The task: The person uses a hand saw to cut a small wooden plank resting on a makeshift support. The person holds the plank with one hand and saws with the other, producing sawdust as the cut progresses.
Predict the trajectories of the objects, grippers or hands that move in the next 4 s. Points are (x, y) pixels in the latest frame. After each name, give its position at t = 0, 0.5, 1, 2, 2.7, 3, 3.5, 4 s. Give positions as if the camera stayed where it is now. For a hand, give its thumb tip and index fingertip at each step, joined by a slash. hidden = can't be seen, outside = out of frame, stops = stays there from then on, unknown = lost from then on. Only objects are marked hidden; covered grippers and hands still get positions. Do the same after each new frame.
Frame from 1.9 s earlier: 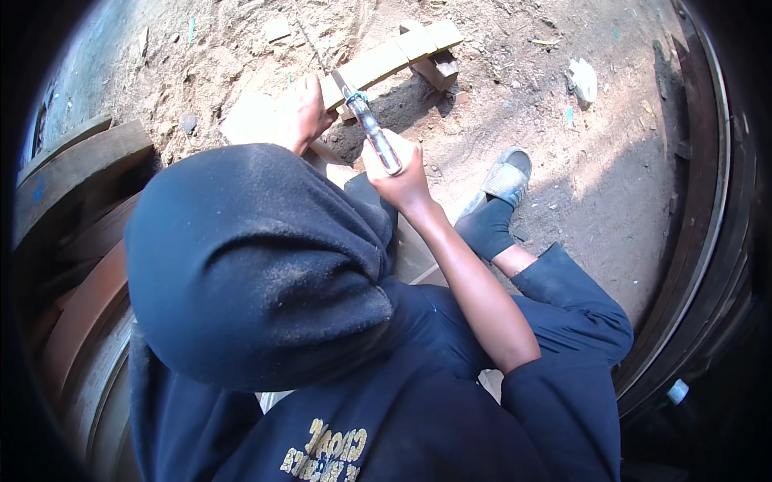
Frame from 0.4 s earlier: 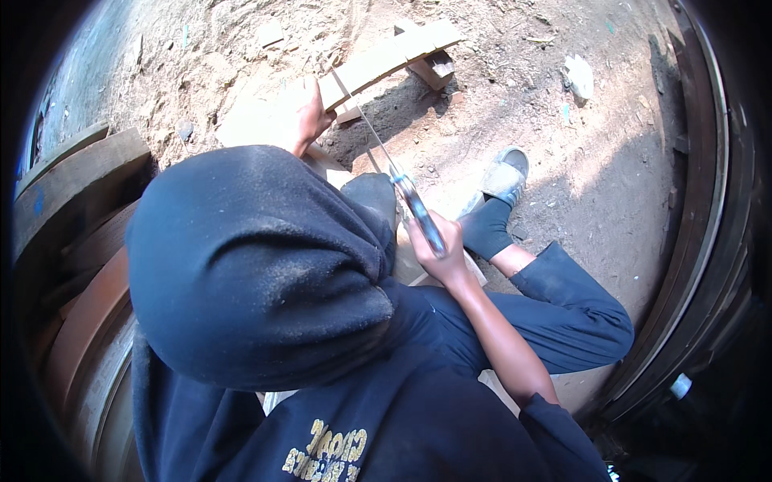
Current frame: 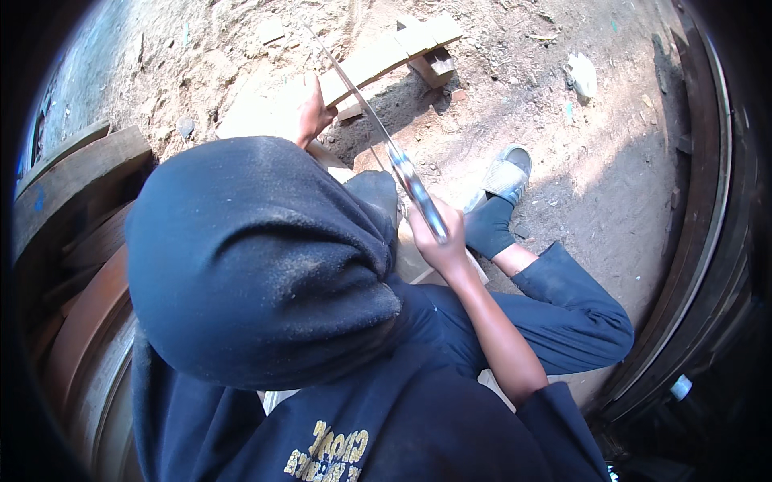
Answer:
hand saw with blue-tied handle: (393, 152) (404, 187) (407, 172) (300, 175) (305, 177) (314, 180) (359, 195) (358, 192)
curved wooden plank with saw cuts: (341, 78) (346, 80) (346, 81) (258, 161) (269, 158) (266, 158) (274, 153) (273, 159)
left hand: (332, 118)/(315, 93) (342, 114)/(325, 88) (338, 104)/(317, 74) (267, 188)/(235, 184) (245, 161)/(254, 163) (247, 157)/(256, 160) (257, 156)/(260, 156) (254, 153)/(263, 156)
right hand: (411, 202)/(412, 207) (416, 220)/(418, 224) (421, 216)/(425, 219) (349, 213)/(355, 212) (349, 218)/(351, 216) (362, 219)/(364, 218) (392, 240)/(394, 238) (396, 235)/(395, 234)

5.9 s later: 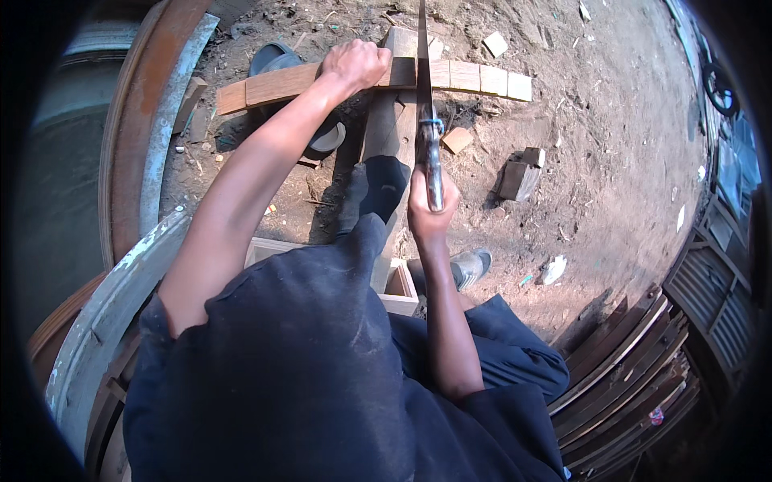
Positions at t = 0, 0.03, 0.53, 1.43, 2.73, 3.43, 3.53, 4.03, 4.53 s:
hand saw with blue-tied handle: (429, 116) (436, 91) (427, 110) (425, 117) (460, 129) (441, 115) (441, 116) (439, 115) (436, 136)
curved wooden plank with saw cuts: (379, 74) (379, 72) (379, 70) (382, 68) (401, 71) stops
left hand: (387, 48)/(370, 62) (385, 48)/(368, 62) (381, 47)/(369, 59) (377, 45)/(364, 55) (354, 78)/(360, 56) (399, 71)/(374, 39) (399, 71)/(375, 40) (398, 72)/(377, 48) (396, 72)/(376, 47)
right hand: (418, 173)/(417, 182) (421, 168)/(420, 179) (417, 174)/(416, 180) (415, 180)/(414, 182) (456, 188)/(456, 195) (433, 171)/(434, 170) (434, 171)/(434, 171) (431, 175)/(431, 177) (426, 190)/(425, 193)

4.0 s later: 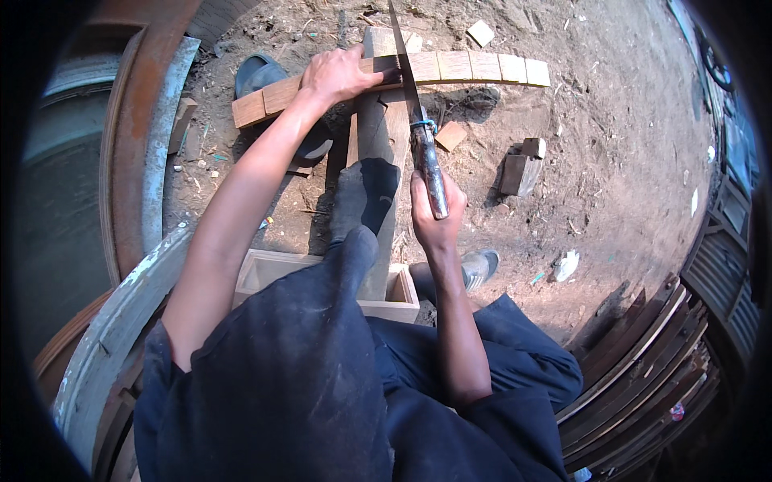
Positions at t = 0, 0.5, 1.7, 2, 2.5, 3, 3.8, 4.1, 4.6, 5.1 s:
hand saw with blue-tied handle: (420, 116) (419, 138) (421, 141) (419, 144) (420, 125) (421, 141) (421, 125) (423, 135) (420, 121) (422, 124)
left hand: (379, 75)/(357, 53) (377, 76)/(356, 53) (358, 95)/(383, 65) (358, 94)/(384, 64) (359, 92)/(386, 61) (362, 93)/(389, 62) (361, 91)/(388, 60) (366, 87)/(386, 54) (371, 86)/(375, 59) (394, 87)/(379, 53)
right hand: (417, 179)/(417, 182) (414, 196)/(413, 199) (416, 199)/(414, 203) (413, 200)/(414, 203) (416, 189)/(414, 191) (419, 199)/(418, 205) (417, 189)/(416, 192) stops

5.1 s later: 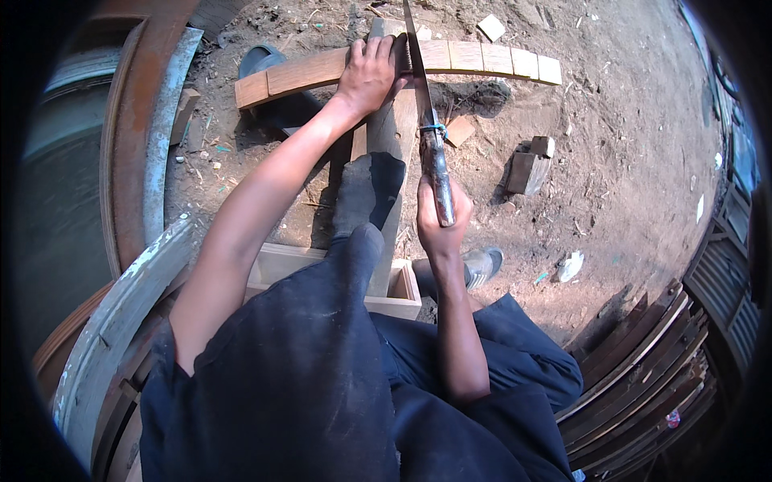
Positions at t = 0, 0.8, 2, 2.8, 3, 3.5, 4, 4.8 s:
hand saw with blue-tied handle: (429, 119) (430, 121) (427, 122) (428, 128) (426, 110) (422, 164) (425, 194) (509, 212)
curved wooden plank with saw cuts: (398, 57) (400, 58) (399, 58) (402, 69) (399, 60) (398, 89) (399, 107) (408, 113)
left hand: (402, 80)/(387, 45) (363, 79)/(389, 56) (357, 82)/(392, 56) (356, 89)/(395, 66) (358, 91)/(390, 64) (356, 116)/(384, 90) (369, 132)/(388, 106) (370, 142)/(380, 92)
right hand: (423, 183)/(423, 185) (422, 184)/(420, 189) (420, 184)/(418, 190) (421, 190)/(419, 190) (419, 180)/(418, 182) (415, 224)/(415, 232) (416, 255)/(418, 268) (486, 276)/(478, 284)

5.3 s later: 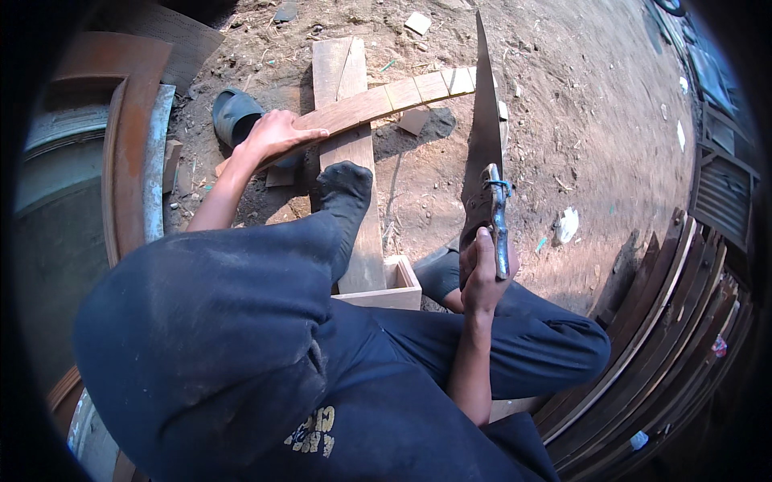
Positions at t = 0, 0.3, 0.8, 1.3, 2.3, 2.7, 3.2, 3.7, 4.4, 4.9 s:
hand saw with blue-tied handle: (489, 171) (492, 169) (489, 168) (391, 149) (386, 143) (384, 142) (384, 153) (383, 145) (388, 151) (383, 139)
curved wooden plank with saw cuts: (352, 112) (360, 122) (358, 111) (352, 103) (351, 103) (351, 101) (352, 101) (354, 94) (360, 104) (359, 101)
left hand: (326, 136)/(298, 119) (308, 144)/(296, 118) (323, 115)/(291, 115) (338, 99)/(308, 109) (345, 100)/(308, 113) (345, 100)/(308, 110) (344, 95)/(309, 109) (276, 105)/(267, 109) (280, 100)/(274, 112) (275, 103)/(269, 116)
right hand: (483, 232)/(478, 246) (485, 229)/(479, 245) (479, 227)/(473, 241) (397, 206)/(400, 214) (390, 200)/(394, 213) (389, 200)/(390, 205) (386, 208)/(385, 214) (386, 199)/(387, 209) (389, 207)/(392, 217) (385, 199)/(387, 207)

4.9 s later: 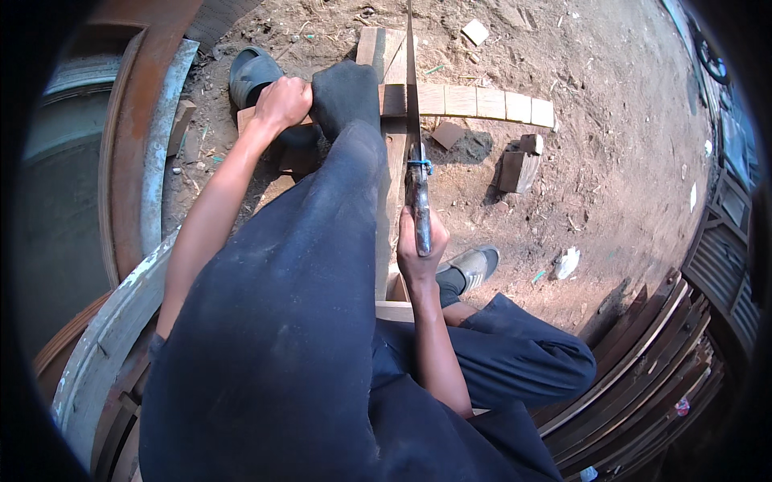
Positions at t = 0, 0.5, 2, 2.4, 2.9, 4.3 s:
hand saw with blue-tied handle: (417, 153) (416, 184) (418, 182) (422, 140) (424, 136) (423, 128)
right hand: (406, 217)/(407, 224) (406, 233)/(407, 243) (410, 234)/(408, 237) (413, 206)/(411, 211) (417, 202)/(414, 208) (414, 195)/(411, 199)

